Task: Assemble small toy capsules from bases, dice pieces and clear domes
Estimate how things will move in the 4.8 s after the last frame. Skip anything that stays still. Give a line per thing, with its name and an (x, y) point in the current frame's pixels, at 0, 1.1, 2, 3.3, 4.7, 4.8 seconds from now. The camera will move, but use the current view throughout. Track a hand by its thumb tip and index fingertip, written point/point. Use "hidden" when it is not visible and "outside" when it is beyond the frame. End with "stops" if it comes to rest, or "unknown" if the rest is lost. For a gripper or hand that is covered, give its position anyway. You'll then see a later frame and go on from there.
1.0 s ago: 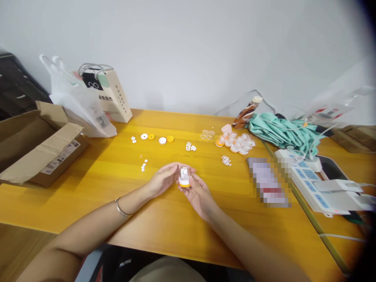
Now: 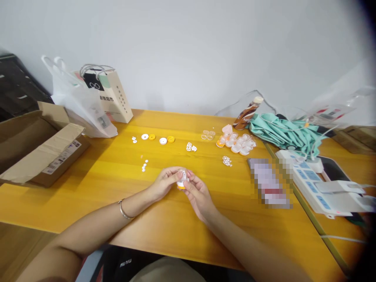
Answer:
assembled clear-domed dice capsule: (182, 179) (183, 176) (189, 175) hidden hidden hidden
white button gear: (135, 141) (135, 141) (135, 141) (135, 141) (185, 179) (185, 180)
left hand: (183, 172)/(190, 175) (186, 179)/(191, 173) (185, 183)/(189, 167) unknown
right hand: (185, 181)/(184, 175) (189, 179)/(191, 180) (184, 180)/(185, 173) (191, 180)/(190, 169) (190, 183)/(187, 173) (190, 183)/(186, 176)

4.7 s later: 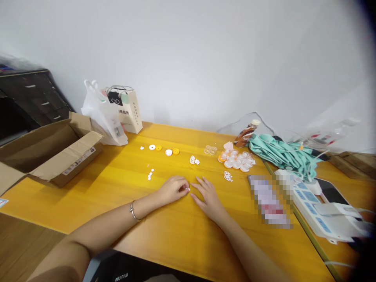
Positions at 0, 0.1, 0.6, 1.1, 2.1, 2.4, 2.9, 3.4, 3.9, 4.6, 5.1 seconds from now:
orange round base: (159, 148) (159, 148) (159, 148) (159, 146) (186, 185) stops
left hand: (189, 190)/(189, 191) (189, 190)/(189, 191) (170, 159)/(171, 156) (162, 148)/(161, 145) (188, 192)/(189, 182) (187, 191)/(189, 182) (187, 191)/(189, 175) (146, 163)/(147, 163) (149, 162)/(148, 165) (186, 184)/(187, 185) (185, 186)/(187, 187)

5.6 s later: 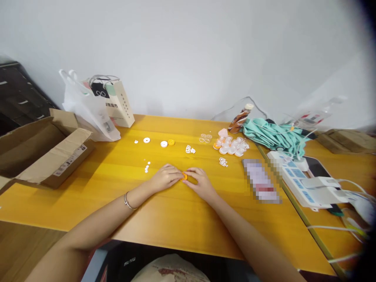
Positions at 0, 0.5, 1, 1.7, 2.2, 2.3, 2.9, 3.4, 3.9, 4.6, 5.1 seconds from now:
tiny white gear: (146, 171) (146, 171) (146, 171) (146, 171) (146, 171) (146, 171) (148, 169) (149, 168) (153, 169) (168, 173) (180, 175)
left hand: (181, 178)/(185, 178) (177, 181)/(184, 177) (178, 181)/(185, 176) (178, 182)/(185, 178) (177, 183)/(185, 178) (177, 183)/(185, 178) (158, 162)/(160, 159) (151, 169)/(146, 168) (153, 171)/(152, 169) (156, 166)/(156, 168) (179, 178)/(178, 178)

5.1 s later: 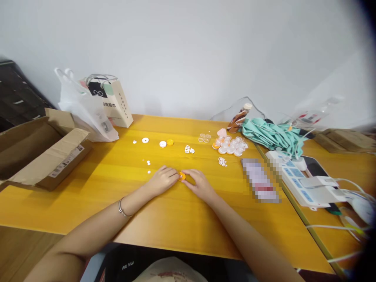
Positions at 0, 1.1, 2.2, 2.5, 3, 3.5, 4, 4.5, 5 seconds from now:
tiny white gear: (149, 172) (150, 171) (181, 174) hidden hidden hidden hidden hidden (183, 176)
left hand: (178, 178)/(177, 178) (150, 172)/(149, 171) (178, 179)/(181, 173) (178, 180)/(183, 177) (178, 181)/(182, 178) (178, 181)/(183, 178) (178, 181)/(182, 177) (179, 181)/(182, 178) (179, 179)/(180, 172)
right hand: (183, 180)/(181, 172) (185, 180)/(181, 170) (189, 179)/(185, 177) (189, 178)/(183, 177) (188, 179)/(183, 177) (188, 181)/(182, 179) (187, 181)/(184, 178) (184, 182)/(183, 181) (184, 180)/(186, 172)

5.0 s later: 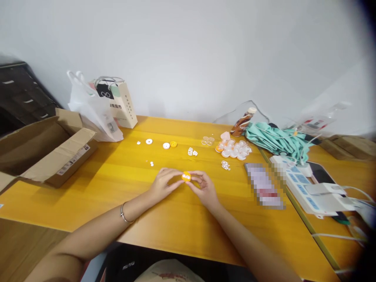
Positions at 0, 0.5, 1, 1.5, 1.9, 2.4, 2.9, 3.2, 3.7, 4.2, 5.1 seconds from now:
orange round base: (186, 177) (187, 177) (189, 174) (190, 175) (188, 178) (189, 179) (190, 180) (188, 182) stops
white round platform disc: (166, 146) (166, 146) (166, 146) (168, 146) (181, 169) (185, 174) (187, 178) (188, 179) (187, 182) stops
left hand: (182, 181)/(183, 175) (181, 183)/(186, 175) (171, 159)/(172, 148) (173, 149)/(173, 148) (178, 167)/(184, 164) (183, 176)/(187, 170) (186, 181)/(191, 172) (186, 183)/(193, 173) (186, 186)/(194, 176) (186, 189)/(192, 180) (183, 187)/(191, 179)

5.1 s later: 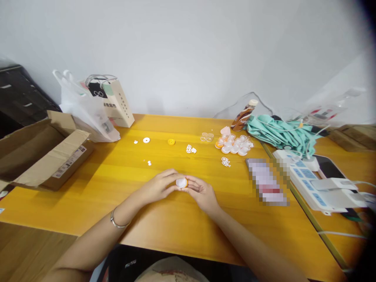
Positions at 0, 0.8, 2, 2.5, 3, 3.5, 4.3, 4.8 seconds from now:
white round platform disc: (181, 183) (183, 184) (172, 183) hidden hidden hidden (174, 176) (179, 180)
left hand: (180, 187)/(188, 178) (180, 187)/(190, 178) (182, 185)/(186, 181) (181, 186)/(182, 185) (180, 189)/(184, 186) (179, 191)/(183, 187) (172, 180)/(177, 171) (177, 185)/(182, 175)
right hand: (183, 189)/(182, 177) (182, 192)/(186, 178) (183, 190)/(186, 179) (184, 184)/(185, 182) (186, 183)/(187, 180) (186, 185)/(186, 180) (188, 185)/(191, 177) (185, 191)/(189, 180)

